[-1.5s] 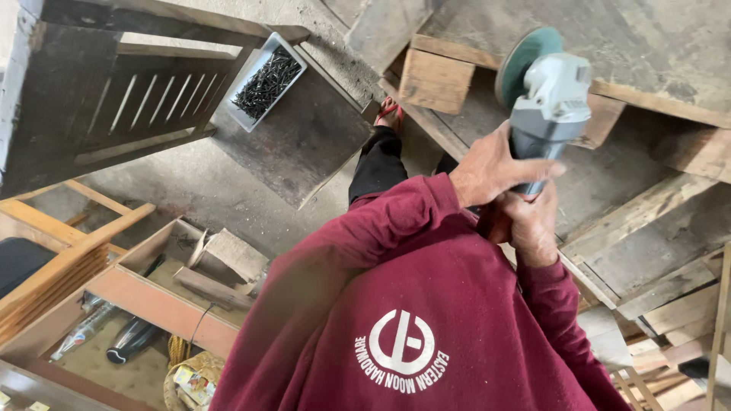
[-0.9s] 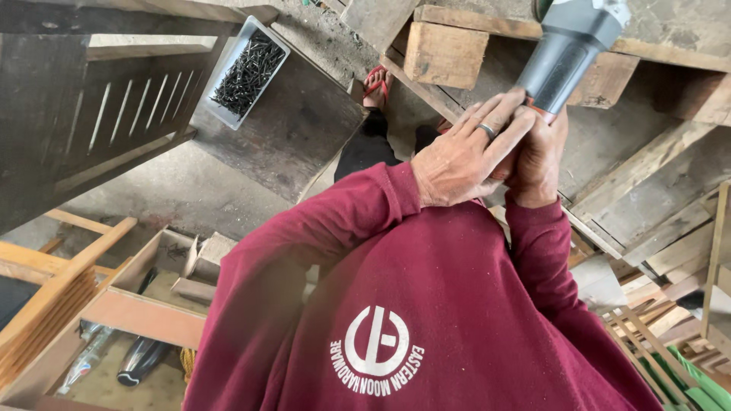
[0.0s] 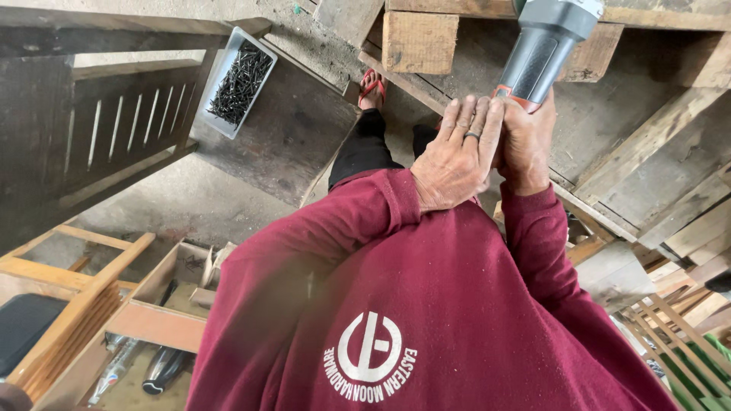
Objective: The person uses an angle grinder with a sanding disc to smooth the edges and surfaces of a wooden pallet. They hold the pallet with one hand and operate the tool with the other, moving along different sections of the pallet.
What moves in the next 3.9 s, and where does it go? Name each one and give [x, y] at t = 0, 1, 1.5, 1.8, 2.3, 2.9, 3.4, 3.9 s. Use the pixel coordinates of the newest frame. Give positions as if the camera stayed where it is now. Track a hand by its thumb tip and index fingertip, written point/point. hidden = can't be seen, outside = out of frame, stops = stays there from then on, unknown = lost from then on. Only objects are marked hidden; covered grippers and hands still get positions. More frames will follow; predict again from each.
angle grinder with green sanding disc: [541, 46] [463, 81] [445, 92] [426, 79] [462, 62] [466, 77] [472, 71] [487, 77]
left hand: [492, 156]/[501, 94] [487, 107]/[491, 103] [466, 100]/[470, 94] [446, 90]/[451, 87] [483, 81]/[488, 78] [491, 95]/[494, 89] [494, 88]/[499, 83] [511, 92]/[514, 88]
right hand: [504, 97]/[516, 81] [455, 163]/[495, 97] [440, 163]/[475, 87] [430, 152]/[458, 81] [461, 141]/[497, 68] [468, 156]/[507, 82] [472, 150]/[512, 75] [492, 153]/[526, 79]

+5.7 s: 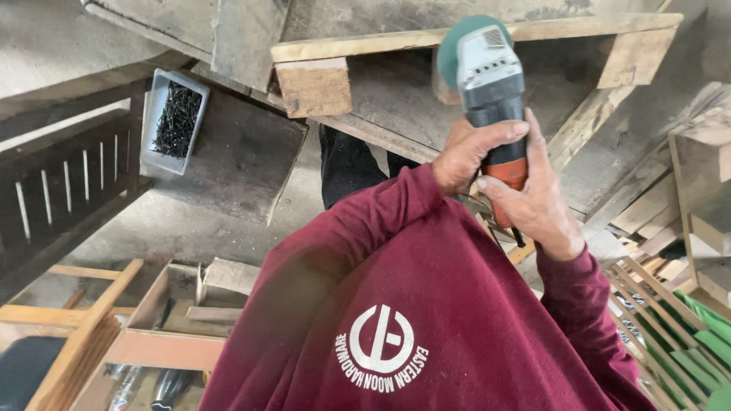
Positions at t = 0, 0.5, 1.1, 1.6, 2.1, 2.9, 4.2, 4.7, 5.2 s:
angle grinder with green sanding disc: [495, 100] [365, 117] [250, 132] [247, 155] [256, 171] [260, 169] [249, 176] [281, 168] [320, 161]
left hand: [517, 126]/[519, 119] [388, 137]/[396, 127] [273, 150]/[284, 137] [269, 167]/[279, 154] [274, 169]/[281, 154] [277, 169]/[284, 154] [264, 185]/[271, 165] [299, 182]/[303, 161] [337, 182]/[342, 161]
right hand: [483, 183]/[530, 111] [377, 195]/[402, 118] [279, 209]/[284, 130] [274, 220]/[272, 146] [281, 228]/[272, 154] [291, 224]/[283, 151] [287, 230]/[281, 160] [312, 227]/[312, 157] [347, 221]/[353, 152]

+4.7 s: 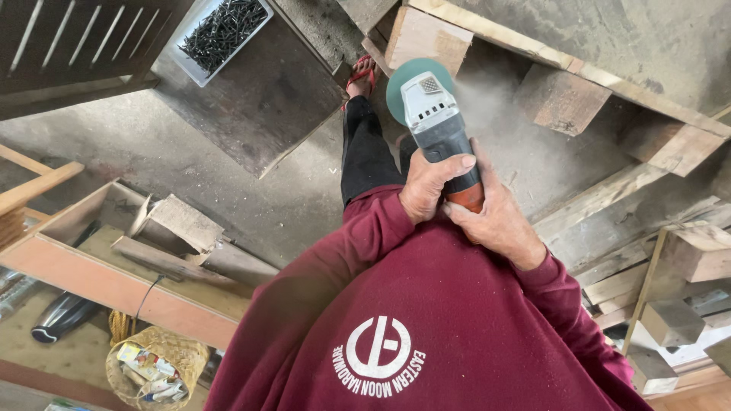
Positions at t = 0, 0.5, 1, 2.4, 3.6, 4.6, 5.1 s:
angle grinder with green sanding disc: [441, 138] [479, 149] [483, 148] [492, 125] [502, 141] [644, 221] [682, 231]
left hand: [465, 160]/[462, 141] [502, 175]/[501, 158] [506, 176]/[503, 161] [517, 146]/[519, 134] [523, 178]/[523, 165] [666, 255]/[657, 238] [706, 264]/[696, 247]
right hand: [448, 208]/[477, 141] [475, 216]/[511, 153] [475, 219]/[517, 158] [480, 197]/[525, 129] [483, 214]/[520, 167] [611, 273]/[663, 237] [643, 278]/[695, 246]

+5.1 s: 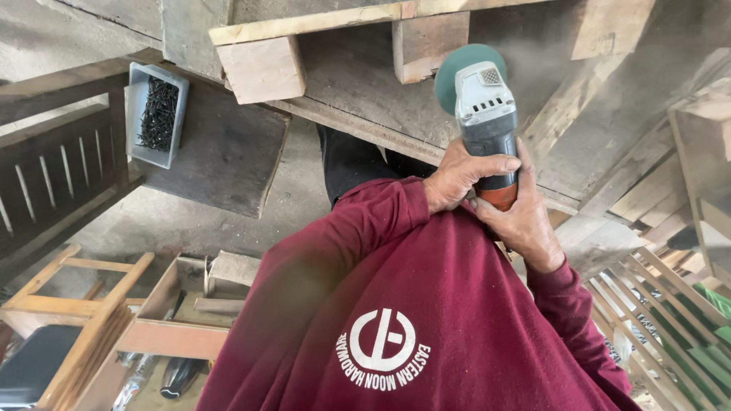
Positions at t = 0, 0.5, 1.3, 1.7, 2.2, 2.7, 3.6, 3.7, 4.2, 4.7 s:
angle grinder with green sanding disc: [489, 134] [479, 146] [484, 120] [422, 106] [415, 90] [414, 110] [482, 96] [486, 106] [487, 104] [478, 110]
left hand: [513, 162]/[514, 144] [506, 173]/[500, 156] [510, 148]/[508, 133] [449, 130]/[450, 118] [442, 118]/[442, 106] [436, 130]/[437, 115] [512, 131]/[510, 120] [516, 130]/[512, 117] [521, 127]/[517, 115] [509, 133]/[505, 118]
right hand: [477, 200]/[522, 140] [480, 212]/[516, 145] [482, 198]/[520, 130] [420, 181]/[457, 109] [411, 172]/[452, 103] [409, 181]/[453, 111] [482, 181]/[519, 113] [485, 182]/[521, 110] [486, 181]/[521, 110] [489, 186]/[520, 114]

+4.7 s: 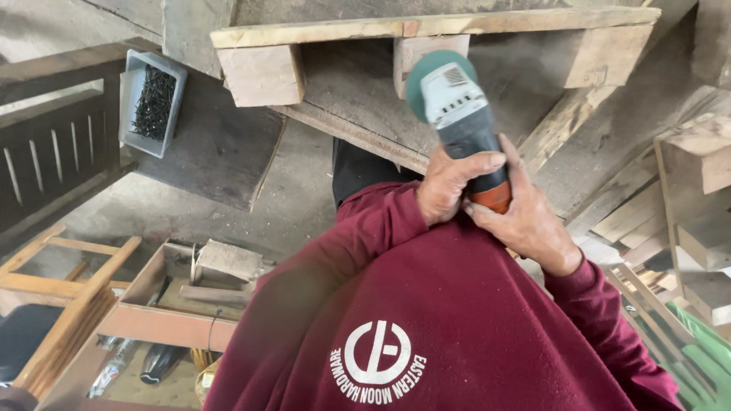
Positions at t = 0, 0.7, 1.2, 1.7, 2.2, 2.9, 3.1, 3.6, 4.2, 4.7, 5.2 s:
angle grinder with green sanding disc: [465, 131] [448, 132] [434, 102] [456, 81] [477, 72] [499, 62] [535, 64] [584, 65] [461, 54] [507, 68] [598, 70]
left hand: [494, 158]/[493, 140] [478, 161]/[474, 145] [461, 125]/[464, 110] [482, 109]/[481, 98] [506, 100]/[506, 84] [529, 92]/[528, 75] [563, 92]/[561, 76] [611, 97]/[609, 86] [492, 79]/[488, 65] [538, 96]/[536, 81] [627, 104]/[619, 93]
right hand: [474, 208]/[508, 135] [458, 213]/[491, 139] [446, 185]/[479, 105] [453, 163]/[500, 84] [468, 152]/[524, 78] [495, 147]/[549, 66] [520, 144]/[582, 70] [552, 144]/[621, 82] [468, 139]/[509, 53] [502, 148]/[556, 69] [565, 151]/[635, 88]

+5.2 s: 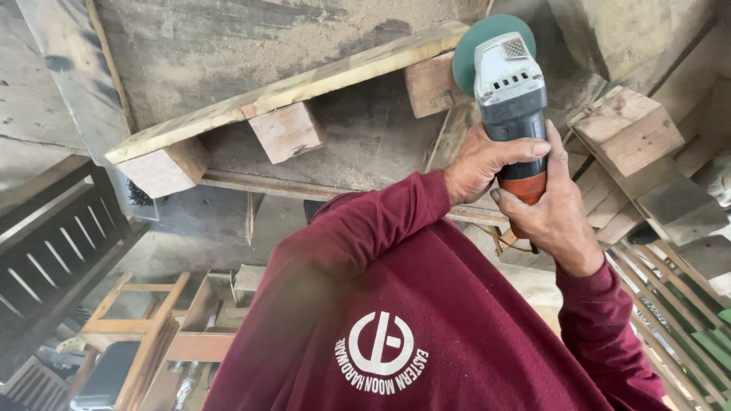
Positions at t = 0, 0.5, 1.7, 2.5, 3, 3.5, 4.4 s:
angle grinder with green sanding disc: [514, 114] [489, 136] [468, 147] [495, 136] [470, 143] [463, 148] [456, 165]
left hand: [541, 149]/[540, 130] [516, 168]/[515, 146] [497, 168]/[494, 149] [524, 159]/[522, 134] [497, 173]/[495, 156] [490, 169]/[489, 149] [482, 184]/[480, 164]
right hand: [498, 193]/[555, 122] [476, 214]/[524, 145] [463, 217]/[508, 144] [479, 207]/[534, 137] [465, 219]/[510, 148] [459, 214]/[501, 141] [455, 224]/[494, 158]

